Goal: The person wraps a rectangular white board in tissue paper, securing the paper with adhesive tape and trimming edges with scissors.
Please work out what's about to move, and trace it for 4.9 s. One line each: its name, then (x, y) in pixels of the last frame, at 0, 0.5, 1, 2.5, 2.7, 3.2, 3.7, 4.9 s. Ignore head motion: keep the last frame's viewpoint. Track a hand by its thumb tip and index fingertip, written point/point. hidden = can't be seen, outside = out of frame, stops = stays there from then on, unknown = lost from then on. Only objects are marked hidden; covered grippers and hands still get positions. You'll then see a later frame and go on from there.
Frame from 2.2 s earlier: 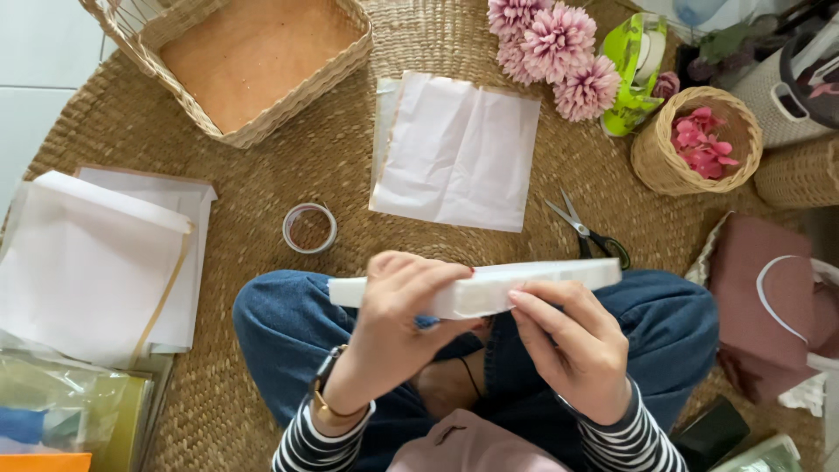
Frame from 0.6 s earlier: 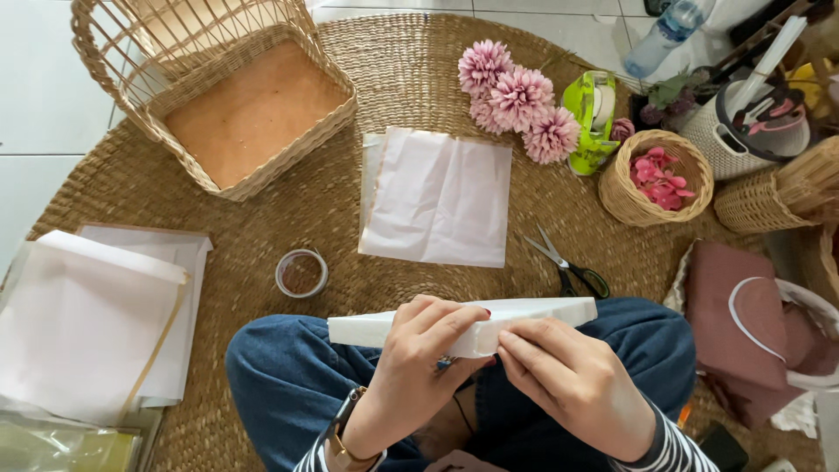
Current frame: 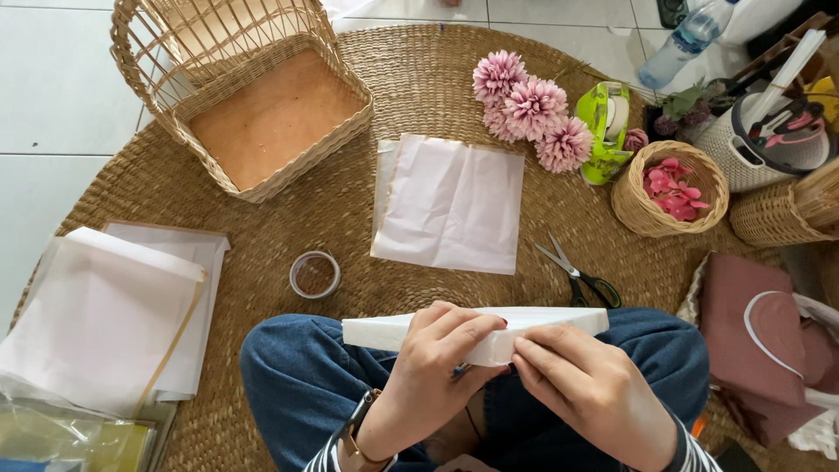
left hand: (509, 362)/(505, 324) (512, 362)/(507, 325) (514, 368)/(509, 329) (519, 367)/(519, 334) (521, 368)/(520, 335) (522, 367)/(517, 331) stops
right hand: (517, 364)/(515, 343) (521, 366)/(518, 345) (525, 373)/(519, 346) (532, 371)/(531, 345) (534, 373)/(531, 345) (536, 370)/(529, 346) (531, 367)/(530, 350) (541, 348)/(535, 355)

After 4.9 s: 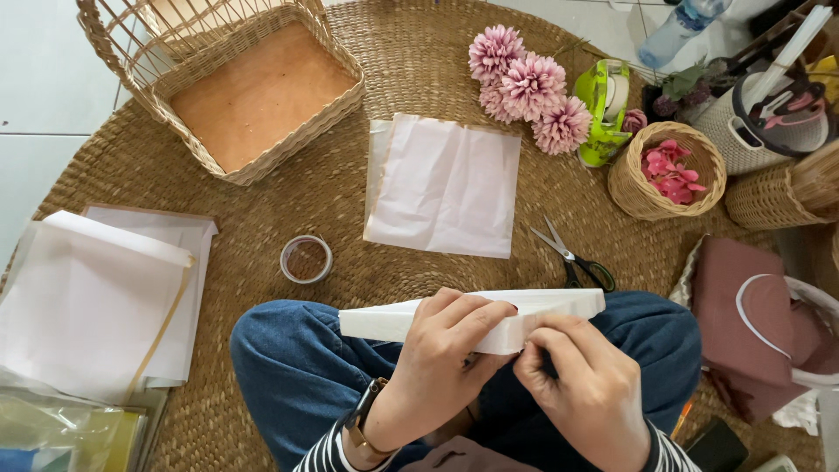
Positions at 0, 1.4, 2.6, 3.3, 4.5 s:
white foam board: (472, 317) (478, 297) stops
left hand: (510, 345)/(513, 311) (487, 314)/(479, 278) (504, 320)/(495, 284) (500, 318)/(492, 284) (495, 323)/(488, 288)
right hand: (538, 333)/(532, 340) (566, 298)/(561, 289) (567, 304)/(564, 298) (570, 302)/(563, 296) (567, 309)/(564, 304)

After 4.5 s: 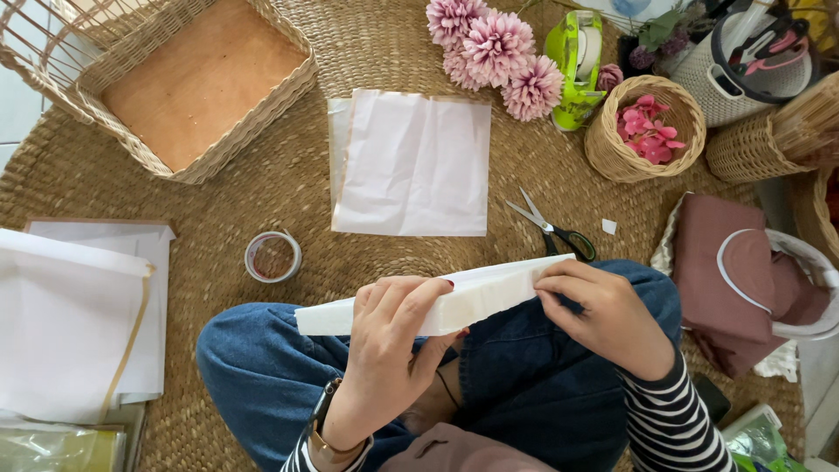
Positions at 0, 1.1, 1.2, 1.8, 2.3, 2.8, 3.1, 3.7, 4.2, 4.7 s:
left hand: (457, 324)/(448, 287) (456, 325)/(448, 289) (456, 326)/(448, 289) (446, 322)/(437, 286) (442, 323)/(432, 287) (426, 315)/(413, 284) (423, 318)/(408, 284) (433, 313)/(420, 281) stops
right hand: (540, 295)/(536, 290) (535, 298)/(536, 292) (536, 296)/(536, 293) (578, 244)/(583, 251) (643, 203)/(642, 204) (564, 268)/(560, 261) (562, 270)/(559, 264) stops

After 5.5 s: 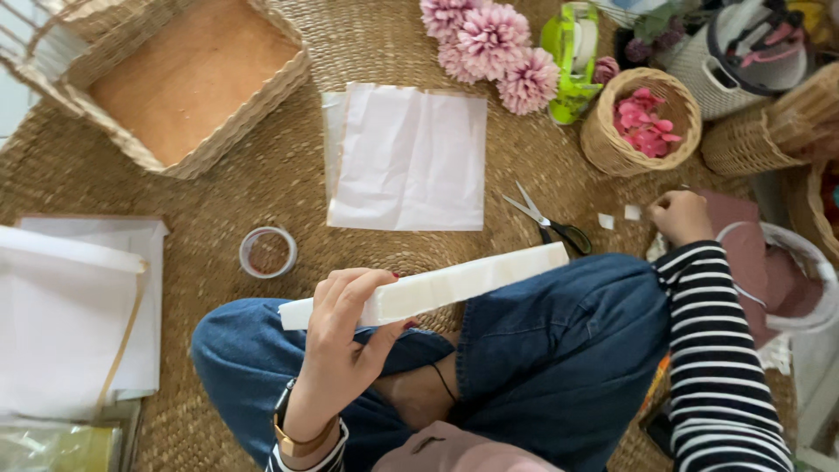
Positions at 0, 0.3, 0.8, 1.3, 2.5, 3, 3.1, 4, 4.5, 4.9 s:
white foam board: (425, 290) (470, 300) (426, 291) (426, 283) (436, 274) stops
pale pink tissue paper sheet: (408, 159) (408, 159) (404, 161) (412, 107) (376, 255) (397, 268) (400, 272) (391, 262) (390, 247) (390, 250)
left hand: (406, 318)/(394, 284) (356, 354)/(356, 324) (321, 320)/(317, 296) (327, 315)/(318, 282) (312, 273)/(302, 262) (309, 289)/(311, 291) (296, 290)/(309, 290) (314, 299)/(285, 278) (316, 268)/(292, 247) (318, 264)/(301, 245)
right hand: (655, 211)/(650, 210) (583, 191)/(569, 190) (479, 166)/(494, 161) (470, 183)/(484, 190) (545, 231)/(542, 218) (538, 284)/(533, 280) (539, 287)/(533, 283) (538, 262)/(553, 244) (536, 238)/(550, 216) (543, 242)/(552, 226)

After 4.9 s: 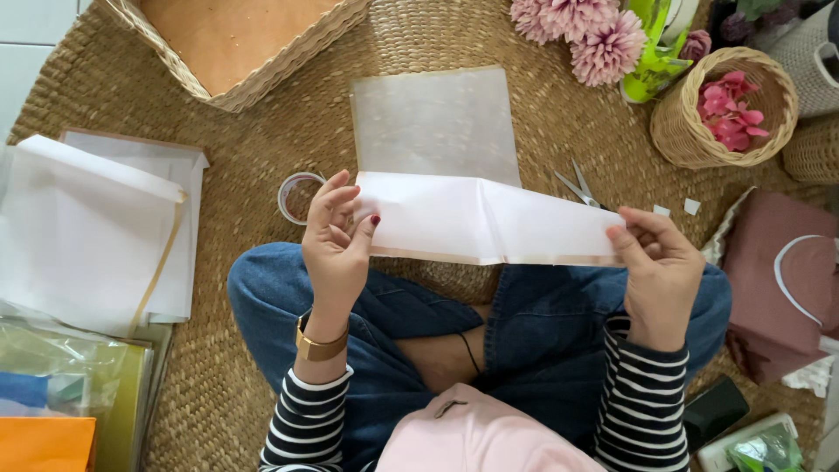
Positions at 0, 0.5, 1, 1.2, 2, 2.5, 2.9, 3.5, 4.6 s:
pale pink tissue paper sheet: (475, 210) (478, 201) (483, 204) (487, 195) (490, 212) (488, 208) stops
left hand: (371, 216)/(357, 194) (374, 194)/(367, 176) (384, 206)/(358, 159) (387, 196)/(367, 149) (390, 223)/(350, 169) (387, 219)/(353, 173) (388, 215)/(359, 175) (386, 217)/(357, 176) (384, 218)/(355, 181)
right hand: (611, 225)/(624, 209) (624, 212)/(632, 199) (638, 210)/(648, 199) (638, 212)/(651, 191) (625, 231)/(641, 209) (623, 232)/(632, 215) (624, 223)/(627, 208) (623, 223)/(633, 206) (625, 212)/(633, 201)

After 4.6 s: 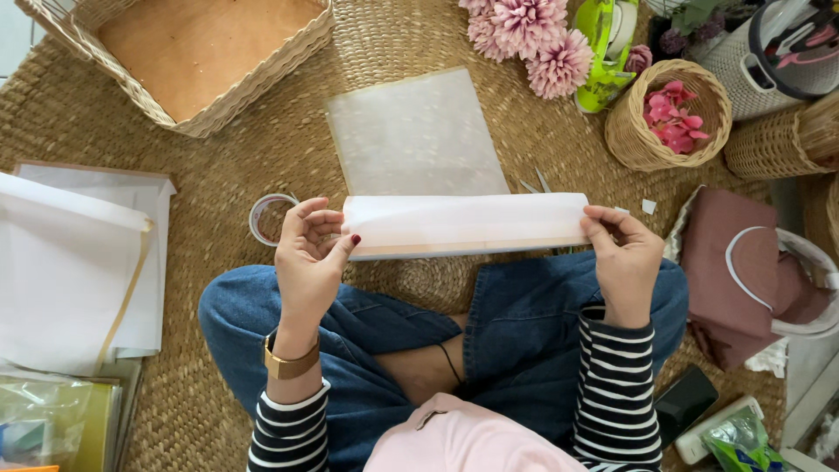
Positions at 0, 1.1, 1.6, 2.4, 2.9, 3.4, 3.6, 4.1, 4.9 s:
white foam board: (469, 253) (469, 253) (469, 253) (469, 253) (460, 253) (457, 253) (462, 251) (462, 241) (456, 297)
pale pink tissue paper sheet: (459, 216) (454, 216) (455, 216) (452, 215) (456, 212) (450, 211) (455, 211) (454, 201) (445, 263)
left hand: (355, 236)/(324, 201) (355, 235)/(327, 208) (356, 236)/(325, 206) (356, 235)/(325, 207) (302, 254)/(296, 232) (458, 266)/(471, 225) (455, 261)/(467, 226) (409, 252)/(409, 216) (362, 300)/(319, 275)
right hand: (583, 217)/(590, 206) (582, 218)/(585, 211) (582, 219)/(587, 211) (580, 218)/(581, 211) (589, 219)/(589, 211) (577, 226)/(586, 214) (532, 240)/(547, 226) (530, 253)/(555, 216) (551, 280)/(567, 249)

